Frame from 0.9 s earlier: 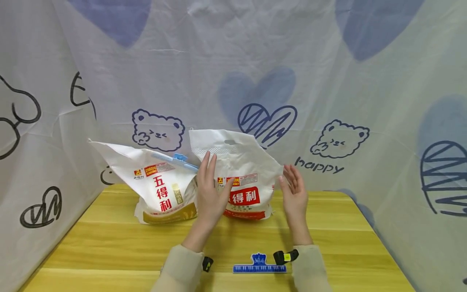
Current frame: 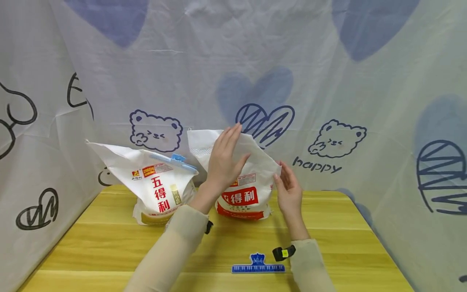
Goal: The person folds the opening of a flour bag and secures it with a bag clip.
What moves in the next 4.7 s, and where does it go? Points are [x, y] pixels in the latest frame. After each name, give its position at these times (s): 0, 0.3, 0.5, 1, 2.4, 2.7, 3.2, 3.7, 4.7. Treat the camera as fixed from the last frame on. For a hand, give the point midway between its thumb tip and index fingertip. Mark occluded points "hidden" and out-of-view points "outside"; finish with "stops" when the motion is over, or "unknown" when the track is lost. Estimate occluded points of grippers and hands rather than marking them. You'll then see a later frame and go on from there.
left hand: [243, 141] [246, 141] [246, 141] [243, 147] [228, 161] [229, 161] [234, 156] [237, 151] [235, 154]
right hand: [274, 165] [274, 167] [273, 168] [273, 173] [267, 180] [265, 180] [266, 176] stops

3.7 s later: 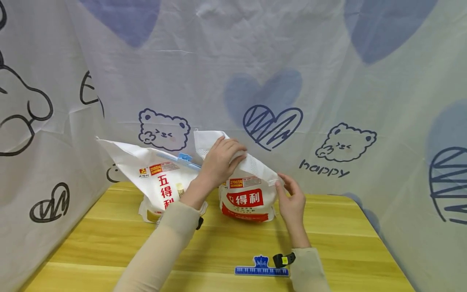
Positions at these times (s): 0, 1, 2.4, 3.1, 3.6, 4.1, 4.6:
right hand: [274, 176] [275, 178] [261, 217] [251, 253] [251, 255] [253, 255] [254, 252]

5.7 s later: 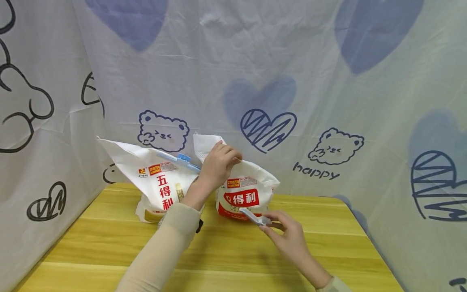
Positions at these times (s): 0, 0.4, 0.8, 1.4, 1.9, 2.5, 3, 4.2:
dark blue piano-key bag clip: [257, 219] [260, 209] [263, 197] [267, 184] [267, 172] [265, 167] [261, 169] [255, 172]
right hand: [258, 218] [262, 208] [265, 198] [269, 186] [271, 176] [269, 166] [264, 167] [256, 171]

